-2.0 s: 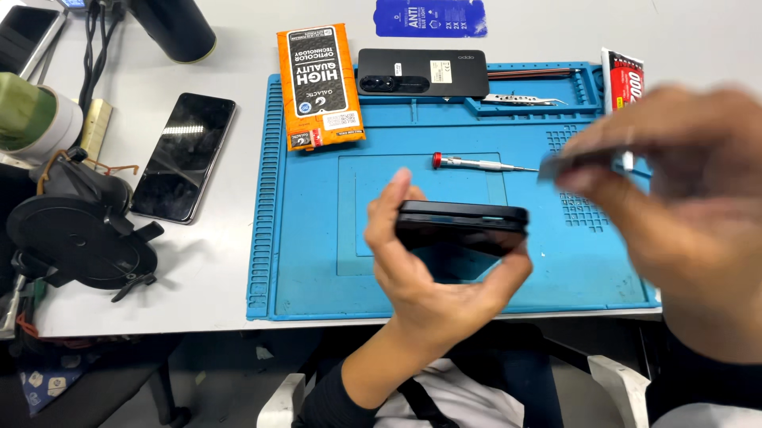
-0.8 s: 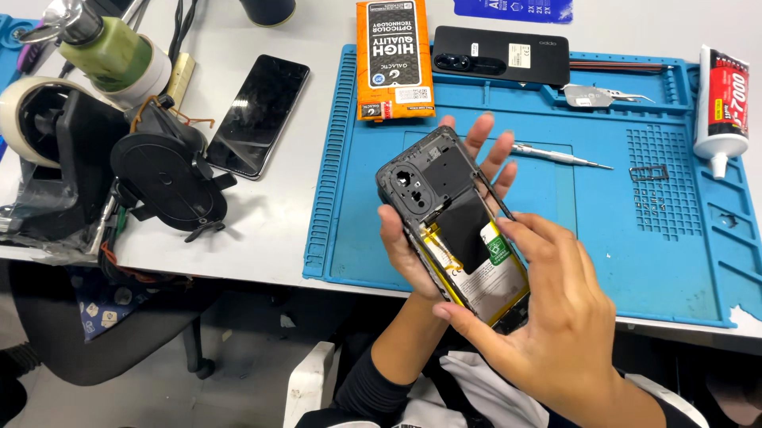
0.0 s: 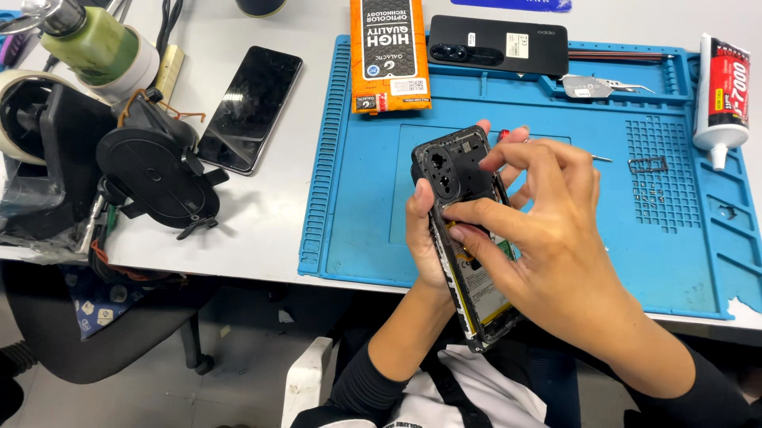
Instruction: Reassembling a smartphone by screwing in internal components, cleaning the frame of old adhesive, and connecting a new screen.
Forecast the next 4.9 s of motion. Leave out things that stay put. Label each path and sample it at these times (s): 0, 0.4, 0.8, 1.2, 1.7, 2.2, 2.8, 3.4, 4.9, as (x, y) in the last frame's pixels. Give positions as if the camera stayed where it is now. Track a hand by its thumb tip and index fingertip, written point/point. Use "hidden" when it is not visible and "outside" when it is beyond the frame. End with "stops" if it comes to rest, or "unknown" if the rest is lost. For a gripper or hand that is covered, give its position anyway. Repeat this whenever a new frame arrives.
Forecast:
opened smartphone body with yellow-edged battery: (476, 256) (474, 249) (462, 234) (494, 223) (498, 228) stops
black phone midframe with camera cutouts: (474, 232) (468, 229) (457, 224) (487, 221) (489, 226) (408, 123) (325, 149) stops
left hand: (422, 178)/(491, 126) (429, 190)/(473, 131) (408, 229)/(397, 144) (464, 248)/(436, 145) (457, 275)/(454, 179) (389, 198)/(358, 122) (470, 294)/(427, 222) (483, 320)/(481, 252) (474, 313)/(481, 253)
right hand: (459, 223)/(447, 218) (471, 243)/(491, 197) (490, 295)/(507, 190) (523, 270)/(523, 188) (533, 282)/(536, 192) (568, 132)/(575, 87) (472, 204)/(463, 207) (482, 216)/(468, 218) (482, 238)/(475, 240)

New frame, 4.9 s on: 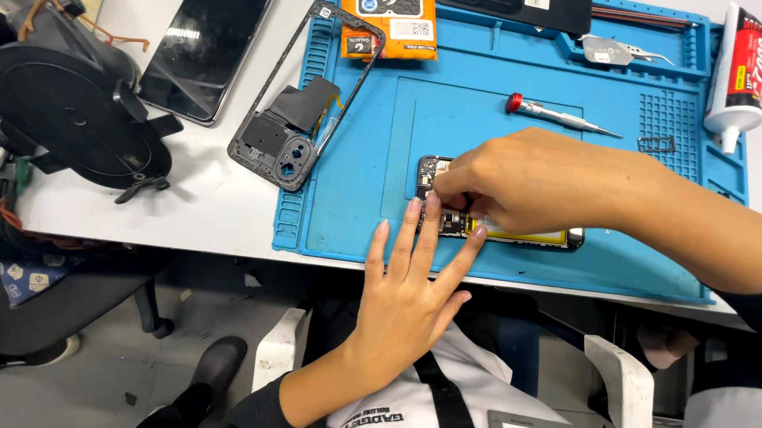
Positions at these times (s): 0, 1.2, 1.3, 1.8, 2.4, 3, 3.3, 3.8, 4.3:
orange screen package: (389, 18) (389, 18) outside outside (397, 153) (282, 248) (294, 238) (303, 237) (307, 232)
left hand: (467, 291)/(485, 230) (465, 284)/(485, 228) (463, 283)/(484, 229) (475, 293)/(483, 226) (438, 233)/(438, 211) (288, 310)/(359, 210) (290, 295)/(366, 209) (301, 294)/(373, 218) (303, 286)/(371, 214)
right hand: (486, 213)/(477, 215) (435, 29)/(429, 11) outside outside (523, 242)/(501, 111) (411, 315)/(405, 307) (417, 306)/(409, 309) (420, 311)/(413, 312) (419, 310)/(413, 314)

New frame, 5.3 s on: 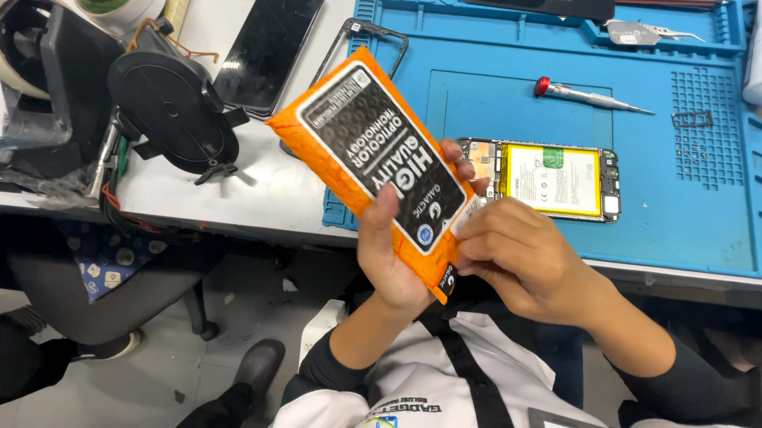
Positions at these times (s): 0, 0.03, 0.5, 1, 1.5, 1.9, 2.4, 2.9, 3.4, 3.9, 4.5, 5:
orange screen package: (375, 169) (374, 166) (436, 153) (340, 25) (299, 18) (312, 31) stops
replacement screen with flex cable: hidden hidden hidden (628, 187) (724, 121) (694, 186) (696, 157) (731, 137) (670, 194) (678, 189) stops
left hand: (386, 188)/(434, 148) (376, 179)/(427, 141) (382, 122)/(458, 116) outside outside (583, 68)/(620, 72) (681, 97)/outside (601, 112)/(602, 128) (505, 172)/(502, 181) (492, 176)/(498, 185) (515, 190)/(498, 160) (532, 258)/(516, 196)
right hand: (467, 259)/(464, 267) (471, 258)/(467, 265) (536, 260)/(545, 259) outside/(754, 223) outside outside outside/(736, 116) outside/(742, 102) (659, 239)/(637, 187) (583, 228)/(567, 165) (530, 182)/(529, 172) (536, 189)/(533, 179)

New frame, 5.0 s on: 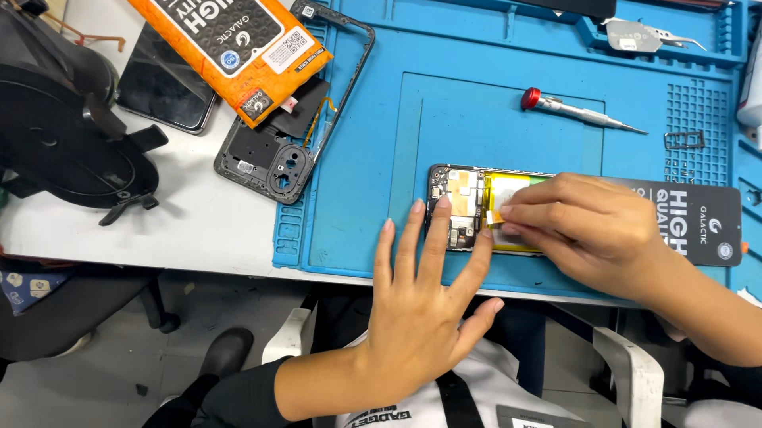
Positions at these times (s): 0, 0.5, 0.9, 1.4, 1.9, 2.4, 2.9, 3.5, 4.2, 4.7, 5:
replacement screen with flex cable: (652, 221) (652, 221) (652, 221) (652, 221) (652, 221) (652, 221) (652, 221) (665, 228) (699, 224) stops
left hand: (502, 300)/(488, 233) (490, 293)/(489, 232) (488, 291)/(473, 237) (486, 289)/(473, 237) (488, 289)/(474, 238) (494, 293)/(479, 232) (494, 296)/(474, 226) (493, 317)/(472, 240) (509, 301)/(475, 227) (514, 303)/(475, 220) (523, 305)/(481, 207)
right hand: (510, 227)/(507, 216) (505, 239)/(487, 220) (502, 241)/(487, 226) (503, 241)/(487, 226) (501, 241)/(489, 226) (506, 239)/(483, 223) (504, 259)/(488, 229) (607, 277)/(601, 187) (537, 279)/(484, 196) (495, 283)/(485, 207) (502, 272)/(479, 199)

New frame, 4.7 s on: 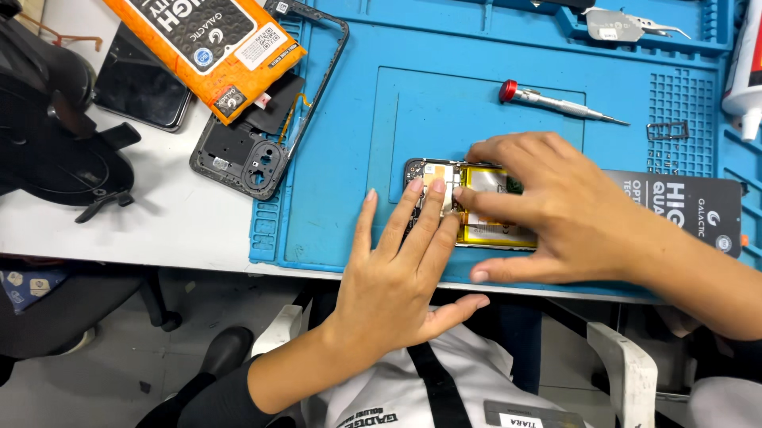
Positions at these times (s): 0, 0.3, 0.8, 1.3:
left hand: (493, 299)/(455, 216) (502, 301)/(460, 202) (521, 284)/(459, 196) (475, 281)/(449, 200)
right hand: (474, 278)/(465, 202) (480, 267)/(459, 194) (498, 247)/(465, 182) (469, 257)/(459, 191)

